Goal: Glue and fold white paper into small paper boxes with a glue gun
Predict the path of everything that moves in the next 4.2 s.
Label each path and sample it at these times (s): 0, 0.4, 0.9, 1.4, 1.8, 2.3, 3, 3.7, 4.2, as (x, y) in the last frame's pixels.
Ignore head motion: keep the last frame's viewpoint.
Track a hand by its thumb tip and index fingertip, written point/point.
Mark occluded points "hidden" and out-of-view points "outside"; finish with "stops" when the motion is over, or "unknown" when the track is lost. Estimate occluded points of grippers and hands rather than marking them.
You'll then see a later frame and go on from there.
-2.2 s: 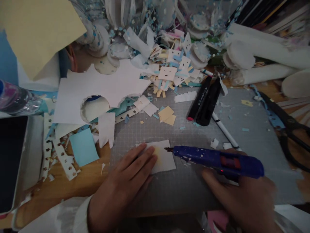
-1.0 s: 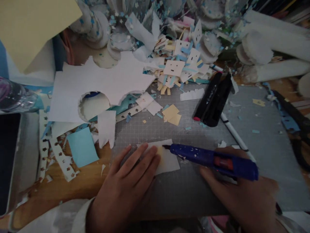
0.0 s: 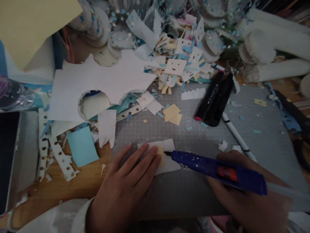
blue hot glue gun: (220, 171) (234, 170) (241, 164) (254, 166) (209, 165) (219, 172) (302, 215) outside outside
white paper rectangle with torn edges: (161, 157) (161, 157) (164, 165) (162, 171) (158, 174) stops
small yellow paper square: (159, 155) (159, 155) (158, 165) (157, 167) (155, 174) (110, 181) (139, 227) (142, 231) (154, 214)
left hand: (155, 174)/(163, 159) (157, 173)/(161, 160) (161, 174)/(166, 166) (158, 191)/(163, 172) (144, 199)/(161, 179) (104, 207)/(106, 187) unknown
right hand: (215, 168)/(214, 163) (214, 165)/(222, 160) (217, 163)/(222, 165) (238, 189)/(216, 172) (202, 191)/(186, 170) (208, 196)/(192, 170) (243, 210)/(245, 213) outside outside

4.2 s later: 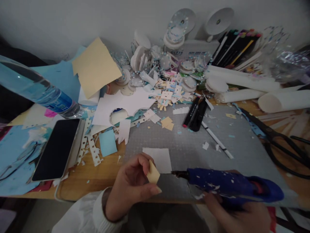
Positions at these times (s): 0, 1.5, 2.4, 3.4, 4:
blue hot glue gun: (231, 186) (220, 186) (219, 192) (222, 195) (226, 202)
small yellow paper square: (153, 173) (157, 176) (158, 177) (159, 182) (159, 183)
left hand: (162, 193)/(146, 177) (158, 193)/(158, 160) (159, 200)/(157, 161) (160, 207)/(162, 167) (160, 211)/(160, 168)
right hand: (205, 188)/(211, 189) (201, 185)/(203, 185) (202, 192)/(204, 184) (203, 189)/(204, 188) (204, 192)/(211, 192)

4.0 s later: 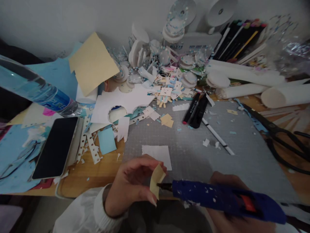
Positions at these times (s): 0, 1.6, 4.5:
blue hot glue gun: (225, 199) hidden (265, 162)
small yellow paper square: (157, 181) (155, 159) (154, 156)
left hand: (158, 209)/(158, 166) (158, 165)/(162, 150) (148, 175)/(157, 160)

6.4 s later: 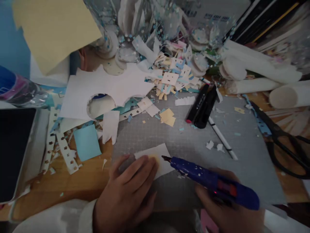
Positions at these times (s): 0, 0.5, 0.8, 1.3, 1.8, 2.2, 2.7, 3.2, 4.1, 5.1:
blue hot glue gun: (213, 183) (204, 175) (203, 174) (206, 181) (210, 188) (210, 191) (225, 191) (275, 160) (250, 156) (250, 156)
white paper rectangle with torn edges: (155, 162) (155, 162) (155, 162) (155, 162) (155, 162) (155, 162) (155, 162) (155, 162) (173, 161) (174, 167)
small yellow paper square: (153, 164) (153, 164) (153, 164) (153, 164) (153, 164) (153, 164) (153, 164) (153, 164) (167, 159) (170, 166)
left hand: (158, 189)/(161, 168) (159, 187)/(159, 167) (159, 187)/(159, 167) (158, 188)/(159, 167) (159, 187)/(160, 166) (157, 187)/(161, 167) (153, 189)/(162, 173) (149, 169)/(150, 157) (177, 177)/(169, 156) (174, 167)/(163, 161)
right hand: (201, 177)/(203, 175) (191, 169)/(194, 169) (191, 169)/(194, 170) (198, 177)/(198, 178) (204, 186)/(204, 185) (209, 189)/(208, 191) (213, 190)/(218, 186) (261, 170)/(268, 158) (257, 166)/(231, 158) unknown

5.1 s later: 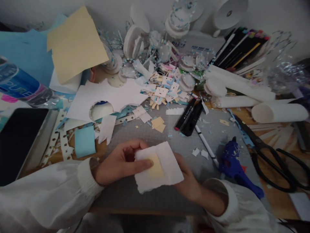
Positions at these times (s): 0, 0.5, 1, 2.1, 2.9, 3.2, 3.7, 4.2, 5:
white paper rectangle with torn edges: (157, 167) (157, 168) (154, 169) (147, 157) (145, 159) (149, 160) (158, 161) (156, 167) (156, 167)
left hand: (154, 164)/(147, 160) (155, 163)/(148, 161) (155, 162)/(150, 161) (150, 155)/(150, 156) (149, 160)/(154, 158) (148, 159)/(152, 154) (147, 157)/(151, 155) (152, 161)/(150, 162) (152, 159)/(149, 163)

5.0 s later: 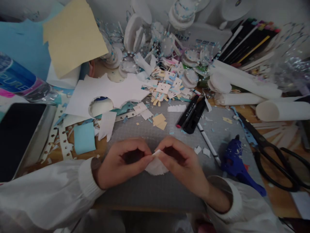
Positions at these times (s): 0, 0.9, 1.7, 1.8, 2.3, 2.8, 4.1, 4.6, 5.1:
white paper rectangle with torn edges: (157, 164) (159, 163) (163, 170) (163, 171) (164, 174) (160, 174) (147, 190) (139, 197) (139, 226)
left hand: (153, 157)/(150, 161) (151, 152)/(151, 153) (151, 153)/(153, 150) (151, 153)/(153, 151) (148, 155)/(150, 154) (150, 154)/(148, 156) (141, 175)/(147, 160) (141, 183)/(148, 176) outside
right hand: (157, 154)/(158, 155) (157, 155)/(158, 153) (163, 154)/(161, 152) (164, 155)/(161, 152) (168, 160)/(168, 159) (171, 161)/(171, 165) (154, 175)/(156, 173) (172, 181)/(170, 177) unknown

